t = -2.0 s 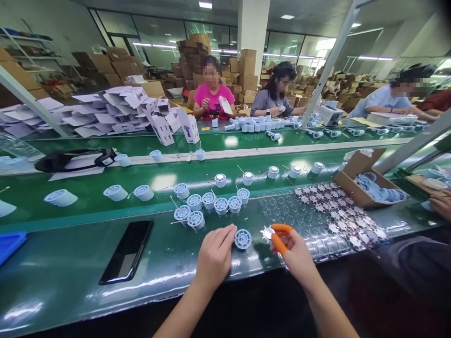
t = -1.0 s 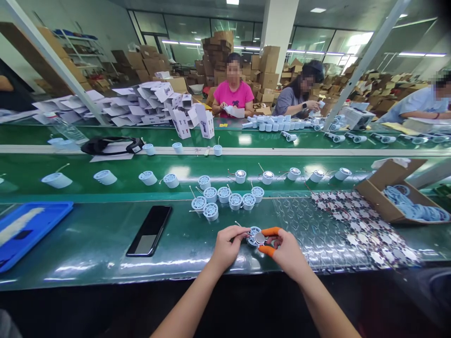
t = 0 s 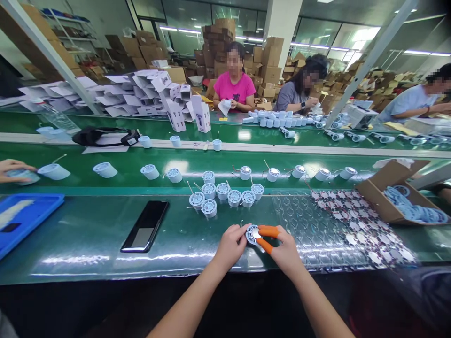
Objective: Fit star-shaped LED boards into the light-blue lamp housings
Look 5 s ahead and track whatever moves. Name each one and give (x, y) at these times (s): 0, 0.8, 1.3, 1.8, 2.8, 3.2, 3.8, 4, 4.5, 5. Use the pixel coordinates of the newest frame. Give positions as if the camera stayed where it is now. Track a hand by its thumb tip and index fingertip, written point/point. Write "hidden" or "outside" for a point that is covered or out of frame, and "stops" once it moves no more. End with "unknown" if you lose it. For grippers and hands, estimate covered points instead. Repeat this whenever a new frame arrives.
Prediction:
light-blue lamp housing: (252, 235) (253, 237) (256, 236) (256, 238) (259, 243) (261, 241) (289, 231) (267, 177) (257, 171) (257, 171)
light-blue lamp housing: (209, 177) (209, 177) (209, 177) (209, 177) (209, 177) (209, 177) (209, 177) (223, 177) (237, 176) (251, 230)
star-shaped LED board: (256, 235) (255, 236) (256, 236) (256, 236) (260, 243) (263, 241) (287, 233) (266, 177) (257, 168) (257, 168)
left hand: (244, 234)/(253, 226) (252, 245)/(256, 228) (260, 247)/(257, 234) (258, 246)/(255, 232) (258, 253)/(263, 232) (262, 253)/(265, 235) (277, 241)/(289, 223) (266, 184)/(265, 171) (243, 178)/(237, 166) (249, 235)/(250, 215)
right hand: (260, 239)/(258, 231) (256, 239)/(255, 234) (264, 239)/(259, 236) (267, 239)/(261, 236) (259, 243)/(266, 222) (262, 243)/(259, 235) (279, 233)/(289, 213) (310, 212)/(308, 204) (309, 194)/(313, 190) (327, 199)/(329, 197)

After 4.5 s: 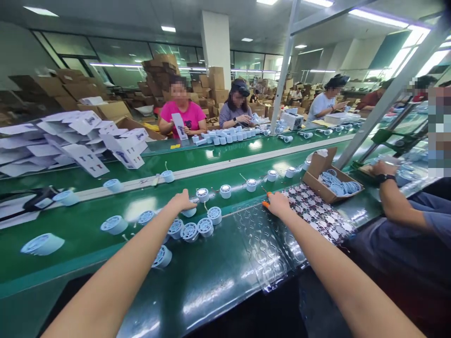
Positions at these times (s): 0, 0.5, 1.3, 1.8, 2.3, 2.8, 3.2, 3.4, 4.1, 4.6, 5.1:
light-blue lamp housing: (189, 208) (200, 271) (209, 274) (205, 281) (207, 276) (208, 274) (209, 278) (209, 279) (206, 282) (209, 294) (234, 261)
star-shaped LED board: hidden (279, 204) (208, 270) (203, 284) (201, 277) (201, 278) (203, 281) (203, 281) (200, 284) (205, 297) (224, 275)
left hand: (200, 206)/(192, 195) (206, 276)/(204, 251) (190, 284)/(197, 279) (189, 288)/(200, 273) (196, 281)/(204, 267) (196, 280)/(206, 266) (207, 293)/(207, 268) (212, 291)/(209, 275) (212, 292)/(209, 278) (207, 304)/(210, 281) (216, 284)/(223, 282)
right hand: (266, 202)/(269, 197) (276, 204)/(280, 201) (210, 279)/(213, 264) (206, 294)/(206, 272) (210, 283)/(204, 274) (209, 281)/(202, 278) (211, 281)/(205, 279) (210, 283)/(206, 279) (207, 281)/(202, 278) (207, 296)/(211, 260) (223, 282)/(245, 250)

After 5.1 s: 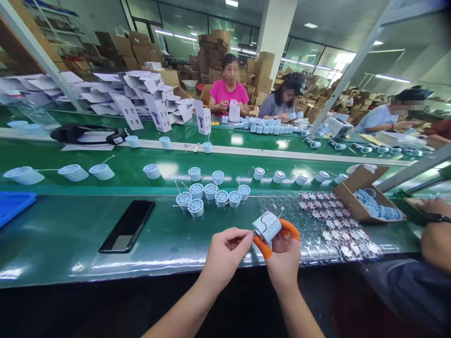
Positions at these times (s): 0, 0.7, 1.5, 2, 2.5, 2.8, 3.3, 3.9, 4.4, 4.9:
light-blue lamp housing: (267, 227) (265, 230) (273, 232) (276, 233) (275, 230) (287, 225) (257, 172) (266, 172) stops
light-blue lamp housing: (218, 177) (218, 177) (218, 177) (218, 177) (218, 177) (218, 177) (233, 200) (249, 226) (246, 233) (245, 235)
star-shaped LED board: (259, 234) (258, 237) (265, 238) (269, 239) (269, 234) (262, 193) (258, 170) (267, 170) stops
star-shaped LED board: hidden hidden hidden hidden hidden hidden hidden (302, 216) (251, 229) (249, 231)
left hand: (254, 236)/(256, 239) (259, 236)/(257, 245) (264, 232)/(260, 242) (264, 235)/(263, 243) (249, 238)/(250, 237) (273, 237)/(284, 220) (254, 180)/(251, 170) (247, 238)/(250, 220) (238, 229)/(241, 229) (232, 232)/(238, 234)
right hand: (258, 238)/(278, 223) (257, 238)/(272, 229) (261, 236)/(275, 227) (261, 238)/(279, 227) (265, 237)/(277, 221) (274, 226)/(275, 212) (298, 204)/(299, 201) (304, 220)/(304, 218) (250, 230)/(253, 228) (248, 238)/(251, 234)

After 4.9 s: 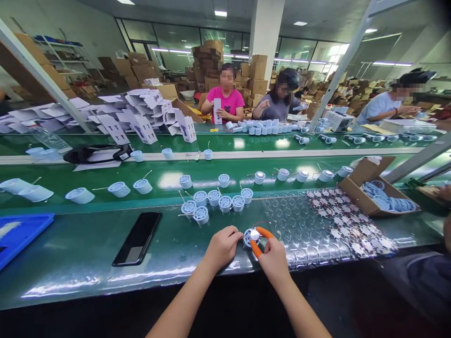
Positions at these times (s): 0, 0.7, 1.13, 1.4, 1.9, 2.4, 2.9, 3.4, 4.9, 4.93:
light-blue lamp housing: (250, 238) (250, 238) (250, 238) (250, 238) (253, 238) (276, 215) (263, 178) stops
light-blue lamp housing: (224, 180) (224, 180) (224, 180) (224, 180) (224, 180) (224, 180) (246, 198) (267, 215) (244, 228) (245, 227)
star-shaped LED board: (255, 235) (259, 234) (257, 237) (251, 236) (254, 238) (272, 214) (264, 176) stops
star-shaped LED board: hidden hidden hidden hidden hidden hidden hidden (317, 189) (294, 237) (295, 238)
left hand: (238, 236)/(244, 238) (239, 236)/(248, 225) (238, 232)/(244, 230) (241, 237)/(251, 231) (257, 250)/(255, 234) (267, 218)/(276, 204) (254, 183)/(251, 172) (256, 222)/(261, 205) (247, 228)/(253, 230) (248, 229)/(253, 232)
right hand: (255, 242)/(257, 237) (258, 243)/(259, 231) (260, 244)/(256, 237) (255, 242)/(252, 236) (254, 246)/(259, 227) (281, 226)/(287, 212) (315, 195)/(316, 192) (313, 193)/(317, 189) (290, 236)/(294, 227) (290, 236)/(295, 227)

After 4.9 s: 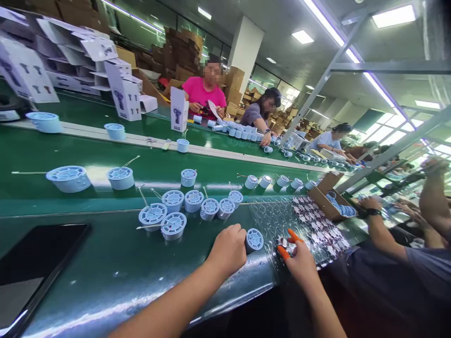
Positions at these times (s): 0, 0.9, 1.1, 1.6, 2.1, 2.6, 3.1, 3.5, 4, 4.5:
light-blue lamp housing: (254, 240) (256, 244) (256, 243) (255, 243) (274, 238) (251, 165) (246, 179) stops
light-blue lamp housing: (188, 177) (188, 177) (188, 177) (188, 177) (188, 177) (210, 174) (228, 172) (268, 243) (255, 238) (251, 239)
star-shaped LED board: (288, 247) (266, 243) (263, 241) (260, 241) (272, 241) (254, 164) (248, 176) stops
star-shaped LED board: hidden hidden hidden hidden hidden hidden (299, 202) (305, 222) (255, 241) (264, 236)
left hand: (240, 242)/(245, 245) (249, 231)/(255, 234) (247, 239)/(256, 238) (249, 253)/(258, 246) (262, 251)/(267, 230) (251, 175)/(243, 163) (220, 179)/(220, 170) (248, 256)/(253, 239) (238, 241)/(237, 241) (230, 244)/(244, 224)
right hand: (282, 246)/(285, 235) (269, 250)/(265, 240) (264, 250)/(261, 243) (262, 253)/(254, 246) (267, 254)/(284, 229) (306, 214)/(302, 208) (299, 208)/(298, 205) (309, 223)/(305, 218) (253, 246)/(258, 234) (262, 243)/(265, 231)

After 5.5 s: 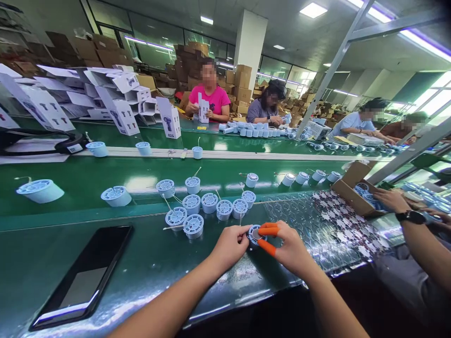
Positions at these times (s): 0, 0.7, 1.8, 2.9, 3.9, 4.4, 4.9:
light-blue lamp housing: (255, 235) (258, 235) (257, 236) (261, 240) (259, 175) (249, 181) (249, 181)
light-blue lamp housing: (192, 184) (192, 184) (192, 184) (192, 184) (192, 184) (229, 181) (249, 259)
star-shaped LED board: (257, 234) (261, 233) (259, 235) (259, 245) (259, 173) (250, 178) (250, 178)
star-shaped LED board: hidden hidden hidden hidden (303, 231) (295, 235) (281, 241)
left hand: (248, 238)/(258, 230) (248, 237)/(257, 226) (261, 251)/(262, 240) (263, 260)/(265, 228) (264, 186)/(259, 173) (229, 189)/(225, 176) (247, 273)/(247, 249)
right hand: (262, 242)/(257, 235) (266, 239)/(262, 234) (266, 245)/(260, 236) (263, 245)/(271, 226) (307, 232)/(307, 228) (297, 243)/(297, 230) (281, 250)/(281, 235)

